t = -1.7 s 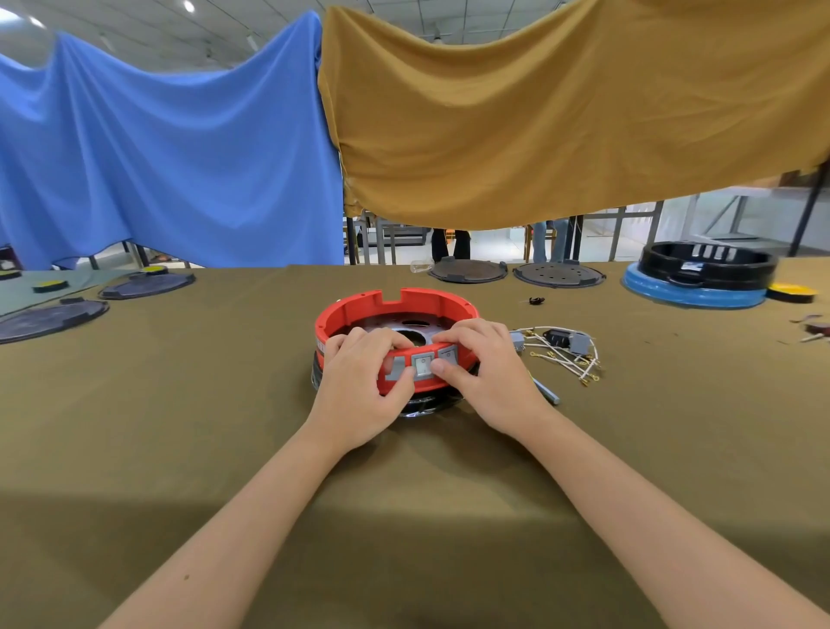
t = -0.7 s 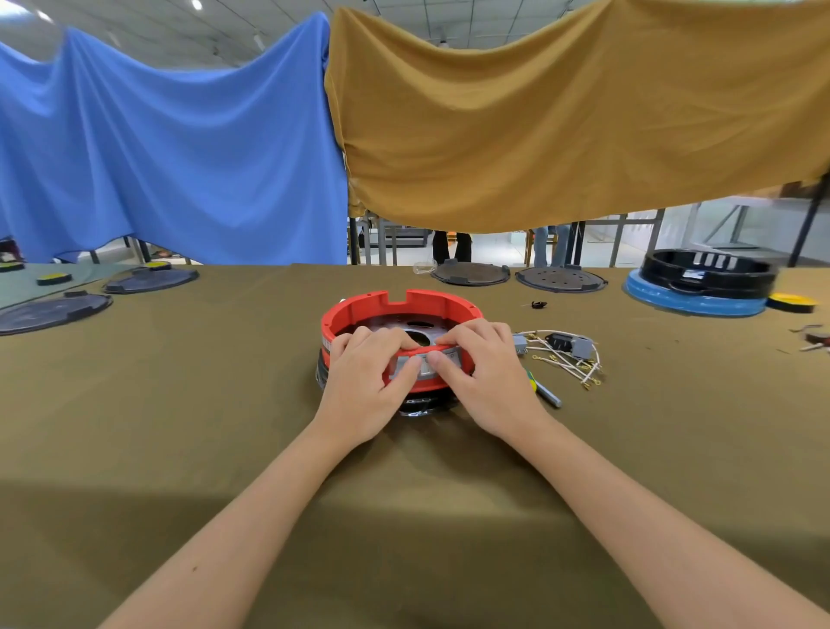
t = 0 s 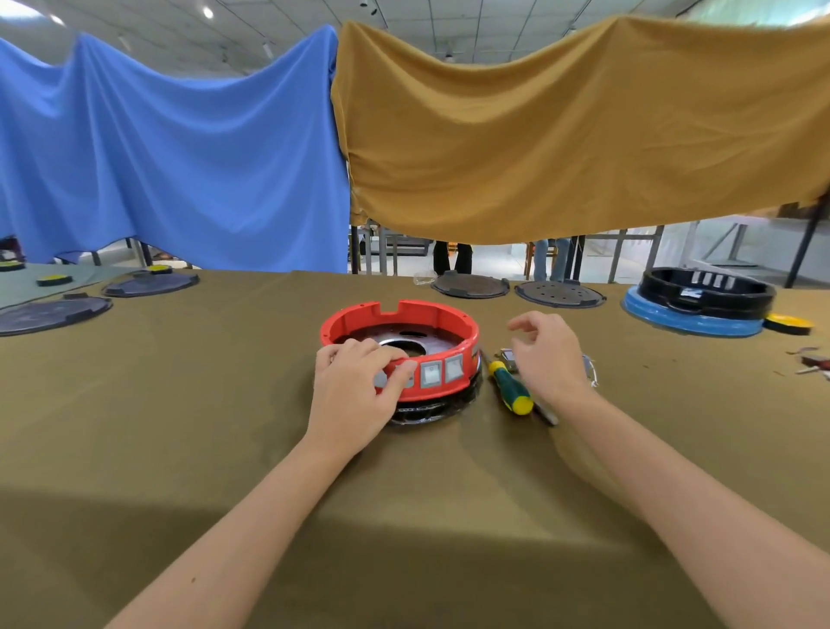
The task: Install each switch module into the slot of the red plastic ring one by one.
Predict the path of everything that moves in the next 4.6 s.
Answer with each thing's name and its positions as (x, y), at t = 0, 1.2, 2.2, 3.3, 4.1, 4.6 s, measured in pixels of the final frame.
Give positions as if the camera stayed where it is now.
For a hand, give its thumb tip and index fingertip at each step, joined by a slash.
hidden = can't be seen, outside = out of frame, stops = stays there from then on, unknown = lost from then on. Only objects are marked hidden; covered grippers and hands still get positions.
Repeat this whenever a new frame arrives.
gray rocker switch module: (510, 358) (439, 355) (482, 362) (444, 356) (433, 376) (434, 356)
left hand: (410, 363)/(405, 364) (401, 363)/(406, 354) (399, 365)/(406, 353) (397, 364)/(399, 346) (431, 382)/(431, 357) (393, 353)/(404, 337)
right hand: (520, 340)/(508, 321) (428, 359)/(428, 329) (472, 368)/(470, 352) (441, 363)/(442, 340) (445, 348)/(429, 377) (436, 360)/(441, 349)

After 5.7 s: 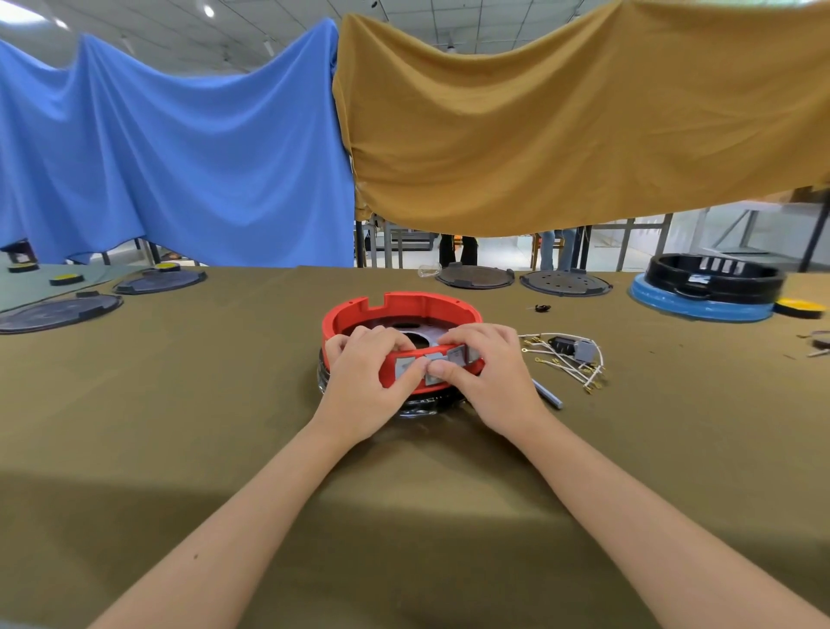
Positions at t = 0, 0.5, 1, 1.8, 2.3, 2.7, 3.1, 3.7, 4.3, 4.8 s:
gray rocker switch module: (584, 351) (584, 351) (584, 351) (584, 351) (584, 351) (584, 351) (584, 351) (584, 351) (571, 349) (557, 311)
left hand: (423, 357)/(415, 355) (423, 353)/(413, 358) (422, 369)/(416, 353) (423, 363)/(416, 349) (417, 359)/(409, 352) (419, 349)/(409, 358) (416, 370)/(412, 352) (412, 367)/(417, 349) (393, 361)/(411, 335) (403, 355)/(409, 338)
right hand: (431, 358)/(437, 339) (439, 347)/(439, 338) (453, 357)/(438, 338) (445, 361)/(435, 343) (441, 358)/(432, 339) (432, 350)/(435, 337) (431, 374)/(432, 341) (484, 322)/(478, 298) (566, 349)/(576, 339) (548, 319)/(550, 303)

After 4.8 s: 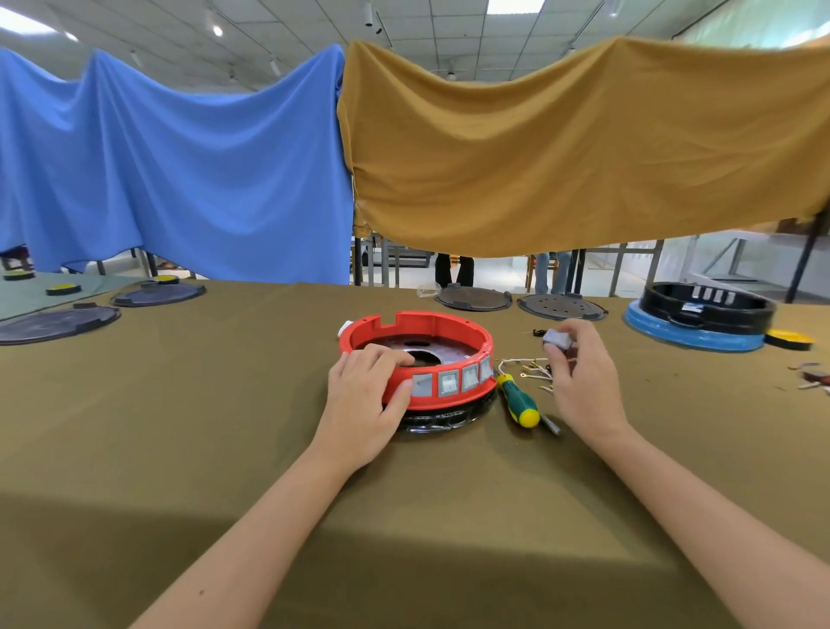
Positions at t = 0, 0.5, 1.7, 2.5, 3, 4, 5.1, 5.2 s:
gray rocker switch module: (558, 340) (445, 363) (432, 370) (445, 375) (435, 389) stops
left hand: (406, 379)/(412, 362) (411, 376)/(412, 363) (424, 382)/(421, 357) (399, 370)/(406, 368) (407, 374)/(416, 366) (418, 377)/(416, 372) (414, 395)/(421, 367) (413, 395)/(421, 364)
right hand: (548, 346)/(550, 331) (435, 375)/(436, 346) (442, 382)/(441, 356) (450, 376)/(448, 359) (439, 387)/(435, 371) (441, 376)/(438, 356) (442, 394)/(435, 359) (439, 393)/(436, 360)

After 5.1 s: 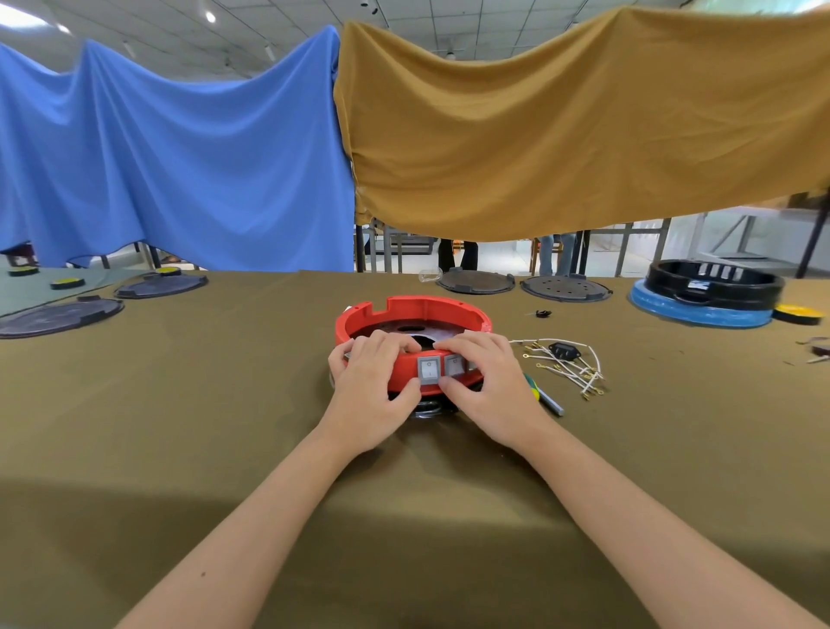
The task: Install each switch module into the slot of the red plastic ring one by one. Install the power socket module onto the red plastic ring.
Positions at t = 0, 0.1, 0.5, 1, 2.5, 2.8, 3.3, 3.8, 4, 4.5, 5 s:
red plastic ring housing: (414, 344) (414, 344) (414, 345) (415, 345) (428, 345) (429, 344) (428, 344) (427, 351) (428, 356) (423, 377) (423, 377)
gray rocker switch module: (429, 370) (429, 371) (429, 371) (429, 373) (426, 376) (425, 371) (375, 383) stops
black power socket module: (564, 350) (564, 350) (564, 350) (564, 350) (564, 350) (564, 350) (564, 350) (560, 317) (520, 310) (466, 290) (430, 299)
left hand: (415, 377)/(422, 348) (414, 376)/(421, 345) (416, 364)/(417, 350) (418, 359)/(416, 357) (420, 360)/(414, 358) (421, 358)/(410, 356) (423, 361)/(427, 353) (412, 356)/(407, 367) (400, 345)/(394, 369) (387, 305)/(380, 283) (393, 315)/(396, 312)
right hand: (443, 375)/(435, 340) (441, 374)/(437, 341) (439, 359)/(435, 344) (439, 357)/(436, 348) (451, 354)/(449, 339) (450, 348)/(446, 339) (559, 349)/(554, 323) (568, 309)/(558, 302) (534, 295)/(514, 296) (471, 280)/(457, 294) (428, 296)/(422, 294)

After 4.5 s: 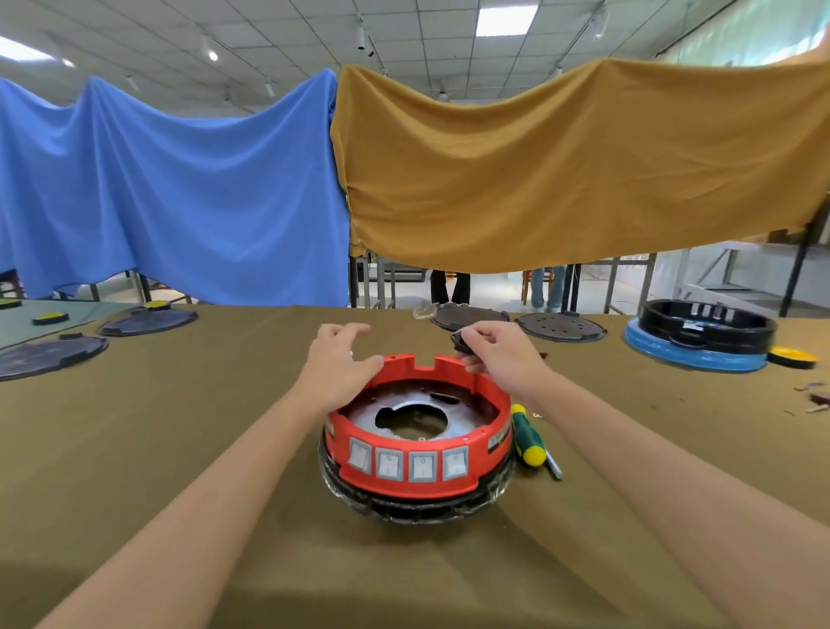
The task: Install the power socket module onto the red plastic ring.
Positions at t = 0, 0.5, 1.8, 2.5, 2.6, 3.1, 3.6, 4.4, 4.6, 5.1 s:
black power socket module: (463, 342) (425, 349) (418, 359) (415, 345) (418, 352) (416, 359) (422, 350) (415, 344) stops
left hand: (382, 356)/(375, 331) (388, 364)/(391, 360) (398, 354)/(406, 357) (408, 348)/(410, 342) (406, 349)/(411, 344) (398, 346)/(414, 345) (418, 353)/(417, 347) (415, 351)/(414, 337) (409, 343)/(411, 338) (419, 348)/(410, 346)
right hand: (468, 330)/(454, 344) (424, 345)/(418, 342) (443, 351)/(415, 346) (425, 341)/(420, 340) (424, 349)/(422, 343) (422, 358)/(429, 355) (428, 333)/(426, 336) (423, 342)/(419, 337) (422, 341)/(415, 334) (409, 341)/(404, 344)

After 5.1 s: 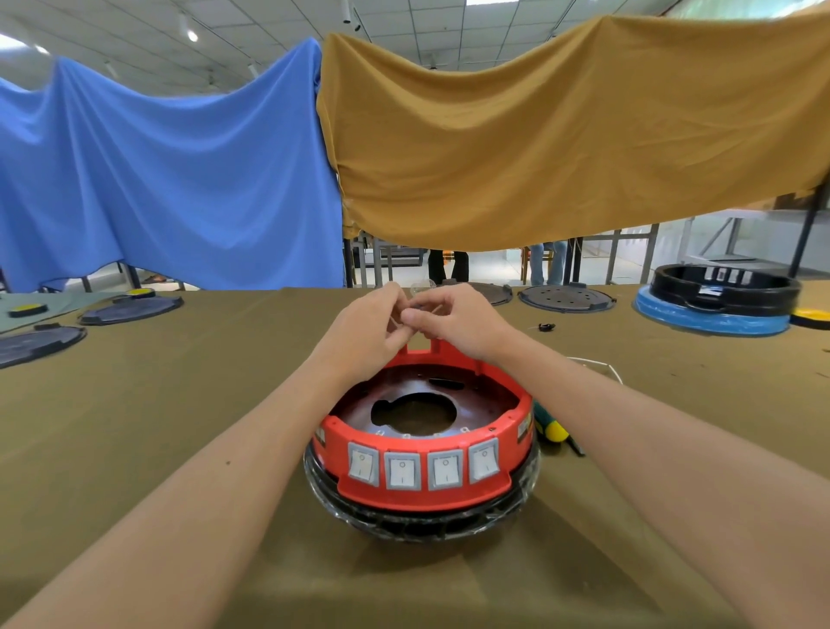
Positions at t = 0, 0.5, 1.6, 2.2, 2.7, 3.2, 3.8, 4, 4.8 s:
red plastic ring housing: (423, 421) (423, 421) (423, 421) (423, 421) (423, 422) (422, 422) (422, 422) (423, 422) (420, 442)
black power socket module: (412, 313) (415, 317) (414, 333) (419, 339) (418, 343) stops
left hand: (416, 318)/(406, 316) (400, 316)/(405, 309) (385, 326)/(401, 328) (393, 325)/(414, 321) (383, 326)/(412, 330) (393, 334)/(417, 329) (404, 341)/(416, 334) (423, 328)/(417, 336) (422, 344)/(405, 351)
right hand: (405, 310)/(400, 315) (425, 305)/(411, 307) (427, 324)/(411, 320) (442, 310)/(428, 317) (423, 332)/(422, 334) (425, 334)/(428, 334) (427, 334)/(426, 334) (445, 337)/(426, 332) (448, 338)/(421, 341)

